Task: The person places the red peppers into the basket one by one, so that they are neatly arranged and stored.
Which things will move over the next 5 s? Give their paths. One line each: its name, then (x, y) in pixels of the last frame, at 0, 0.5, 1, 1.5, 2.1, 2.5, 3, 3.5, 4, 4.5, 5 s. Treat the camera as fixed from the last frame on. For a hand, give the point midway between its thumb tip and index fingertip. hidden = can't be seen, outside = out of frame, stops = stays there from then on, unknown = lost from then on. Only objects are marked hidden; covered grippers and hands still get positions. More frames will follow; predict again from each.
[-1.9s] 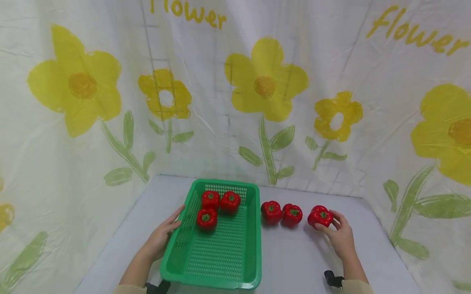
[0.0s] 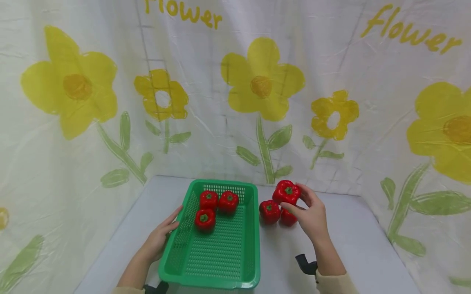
red bell pepper: (286, 194) (269, 189) (250, 187) (235, 191) (228, 205) (226, 212) (225, 216) stops
right hand: (287, 191) (267, 187) (247, 187) (234, 190) (226, 205) (224, 213) (223, 217) (224, 218) (228, 207) (245, 195) (273, 198)

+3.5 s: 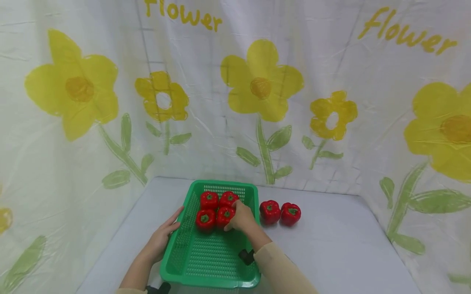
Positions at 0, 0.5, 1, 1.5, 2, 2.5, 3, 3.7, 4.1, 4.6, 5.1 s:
red bell pepper: (290, 214) (290, 214) (290, 214) (290, 214) (290, 214) (291, 213) (291, 215) (295, 208) (295, 203) (285, 200) (268, 204)
right hand: (225, 218) (229, 207) (246, 195) (273, 198) (287, 207) (288, 212) (289, 215) (293, 208) (292, 202) (282, 200) (265, 203)

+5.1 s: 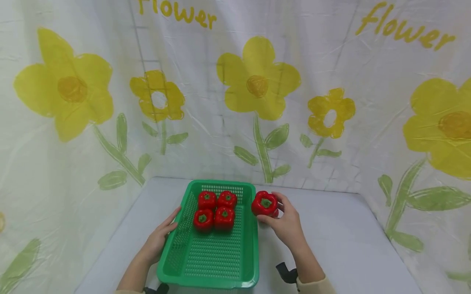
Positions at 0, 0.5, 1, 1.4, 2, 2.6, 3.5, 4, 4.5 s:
red bell pepper: (265, 205) (247, 211) (226, 221) (212, 232) (200, 242) (194, 248) stops
right hand: (262, 203) (244, 209) (224, 221) (208, 230) (197, 244) (192, 252) (193, 252) (205, 241) (230, 213)

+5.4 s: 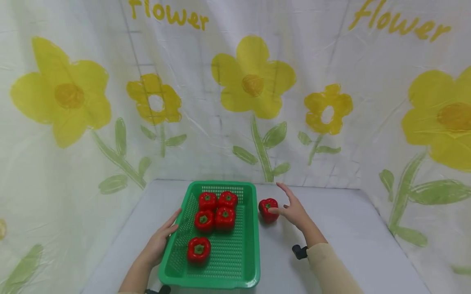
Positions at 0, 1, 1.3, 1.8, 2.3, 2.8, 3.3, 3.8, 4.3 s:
red bell pepper: (269, 209) (269, 210) (271, 208) (268, 202) (255, 203) (242, 210) (227, 231) (224, 241) (222, 243)
right hand: (270, 196) (269, 206) (270, 206) (267, 200) (253, 202) (239, 209) (224, 231) (222, 244) (220, 244)

